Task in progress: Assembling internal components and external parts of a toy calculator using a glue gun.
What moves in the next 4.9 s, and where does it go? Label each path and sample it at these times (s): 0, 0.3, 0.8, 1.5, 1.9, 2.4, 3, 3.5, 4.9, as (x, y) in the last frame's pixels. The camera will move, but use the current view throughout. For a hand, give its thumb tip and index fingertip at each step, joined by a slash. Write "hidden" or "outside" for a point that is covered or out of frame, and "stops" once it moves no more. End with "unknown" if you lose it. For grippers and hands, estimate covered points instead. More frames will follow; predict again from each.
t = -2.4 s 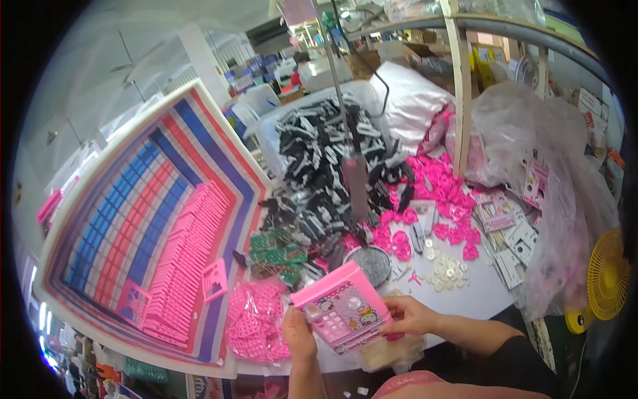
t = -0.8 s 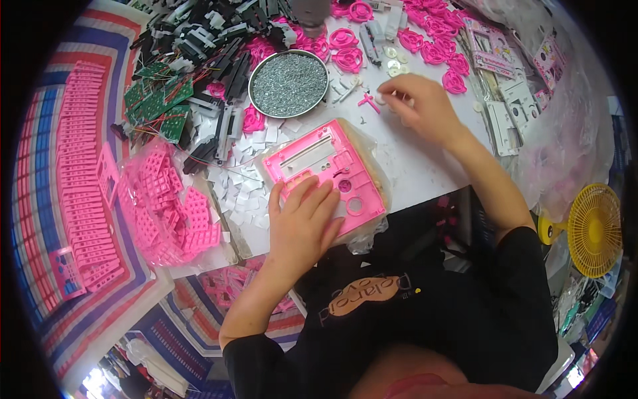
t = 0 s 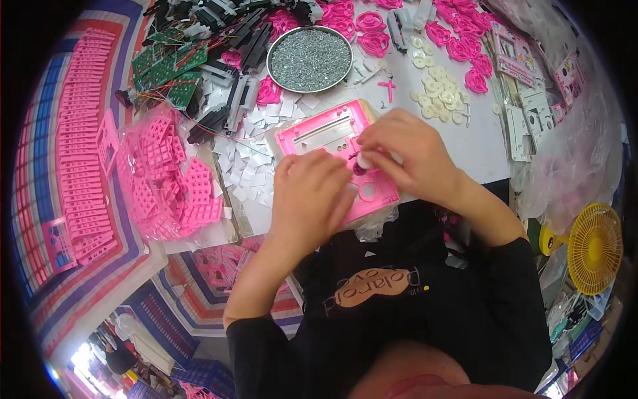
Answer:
gray electric screwdriver: outside outside outside hidden hidden (450, 15) (504, 172) (496, 171) (473, 36)
right hand: (366, 157)/(365, 148) (364, 161)/(362, 151) (367, 162)/(366, 151) (376, 130)/(382, 110) outside (382, 28)/outside (439, 218)/(417, 158) (452, 209)/(431, 152) (420, 52)/(402, 11)

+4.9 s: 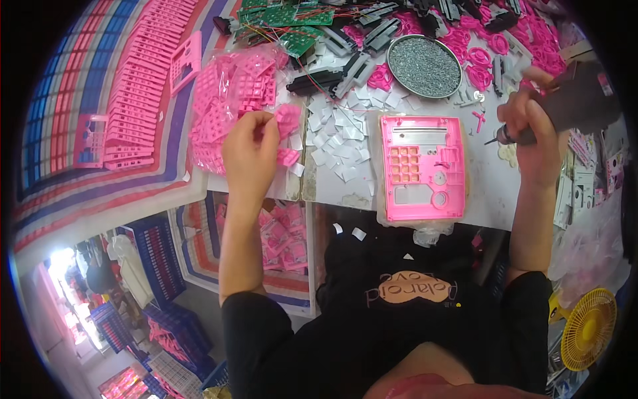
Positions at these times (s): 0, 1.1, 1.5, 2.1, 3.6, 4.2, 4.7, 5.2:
gray electric screwdriver: (563, 108) (572, 80) (575, 69) stops
pink keypad button sheet: (286, 121) (405, 166) (396, 170) hidden (423, 174) stops
brown and green circuit board with wires: hidden hidden hidden (289, 37) (393, 137) (389, 146) (353, 152) (317, 158)
left hand: (274, 123)/(274, 122) (393, 199)/(401, 180) (370, 178)/(379, 161) (298, 47)/(289, 38) (372, 127)/(376, 112) (349, 134)/(357, 127) (325, 142)/(347, 127) (314, 147)/(327, 145)
right hand: (530, 105)/(524, 68) (413, 159)/(411, 140) (402, 218)/(397, 162) (401, 223)/(396, 160) (416, 137)/(390, 137) (425, 142)/(420, 143) (403, 159)/(389, 128) (414, 144)/(407, 119)

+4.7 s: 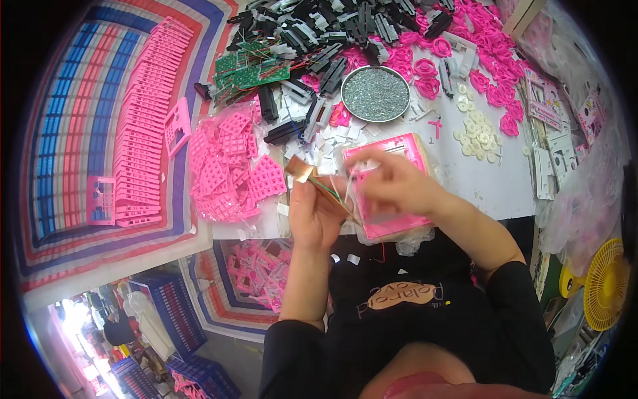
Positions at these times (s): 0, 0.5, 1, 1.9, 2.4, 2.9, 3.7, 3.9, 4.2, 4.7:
brown and green circuit board with wires: (321, 186) (292, 197) (337, 191) (307, 189) (331, 195) (393, 261) (380, 186) stops
left hand: (297, 182)/(313, 166) (289, 188)/(299, 185) (315, 191)/(311, 171) (309, 203)/(315, 180) (336, 208)/(342, 188) (375, 259)/(387, 252) (378, 271)/(378, 247) (362, 257)/(358, 239) (377, 235)/(373, 211) (386, 241)/(377, 208)
right hand: (363, 182)/(348, 159) (368, 167)/(360, 147) (350, 172)/(345, 173) (368, 171)/(361, 153) (369, 177)/(357, 173) (494, 228)/(502, 193) (381, 180)/(365, 168) (377, 180)/(366, 168) (375, 176)/(360, 155) (395, 217)/(381, 188)

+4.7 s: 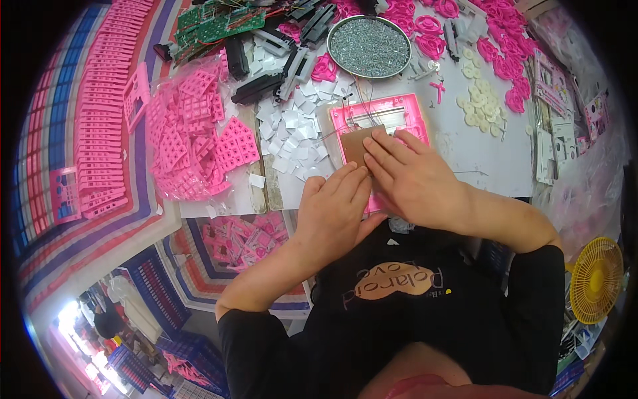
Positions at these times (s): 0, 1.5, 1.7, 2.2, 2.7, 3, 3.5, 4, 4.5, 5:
gray electric screwdriver: (512, 15) (512, 15) (512, 15) (507, 72) (488, 137) (478, 135) (481, 106) (510, 109) (527, 125) (480, 153)
left hand: (377, 217)/(368, 179) (362, 34)/(359, 31) (362, 137)/(362, 129) (364, 169)/(363, 166) (364, 171)/(364, 165) (366, 170)/(363, 165) (371, 174)/(364, 181) (370, 172)/(369, 169) (375, 103)/(370, 93) (360, 42)/(357, 43)
right hand: (388, 189)/(372, 155) (374, 186)/(360, 153) (374, 179)/(367, 155) outside (384, 160)/(380, 106) (375, 162)/(375, 119) (381, 124)/(391, 100) (393, 137)/(393, 100) (430, 142)/(426, 101) (382, 179)/(387, 146)

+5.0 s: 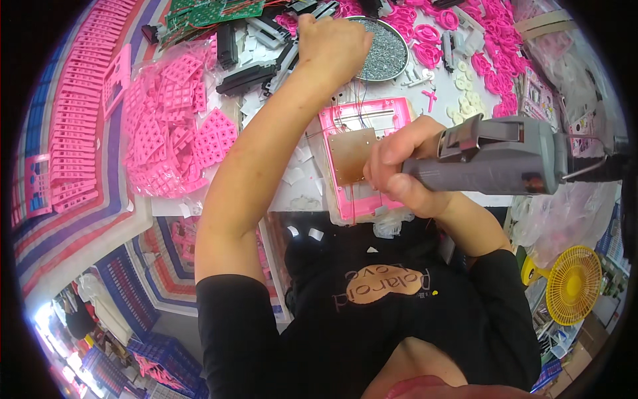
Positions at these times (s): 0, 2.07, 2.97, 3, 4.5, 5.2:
gray electric screwdriver: (478, 165) (469, 40) hidden hidden hidden hidden
left hand: (359, 43)/(355, 43) (373, 217)/(381, 203) (356, 197)/(353, 191) (355, 194)/(353, 189) (351, 186)/(350, 185) (351, 189)/(350, 188)
right hand: (382, 184)/(389, 149) (392, 134)/(401, 77) (369, 178)/(368, 171) (369, 178)/(369, 171) (374, 181)/(373, 170) (373, 194)/(374, 185)

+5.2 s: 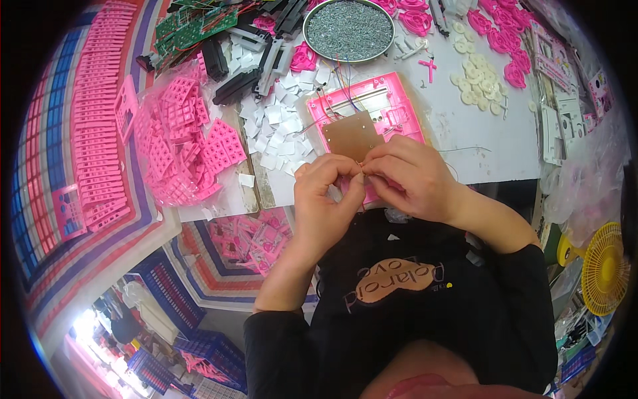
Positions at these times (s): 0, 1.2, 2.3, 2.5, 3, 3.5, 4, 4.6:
small white tape backing paper: hidden (366, 177) hidden hidden (362, 181) (346, 206) (331, 226) (331, 226)
left hand: (355, 177)/(353, 176) (357, 176)/(356, 173) (361, 180)/(362, 170) (361, 179)/(362, 168) (354, 181)/(365, 159) (363, 208)/(329, 183) (316, 201)/(316, 189) (309, 175)/(310, 158)
right hand: (376, 179)/(374, 170) (377, 182)/(375, 174) (392, 193)/(377, 181) (390, 194)/(376, 181) (384, 201)/(376, 185) (383, 203)/(369, 184) (384, 201)/(372, 184) (377, 208)/(357, 182)

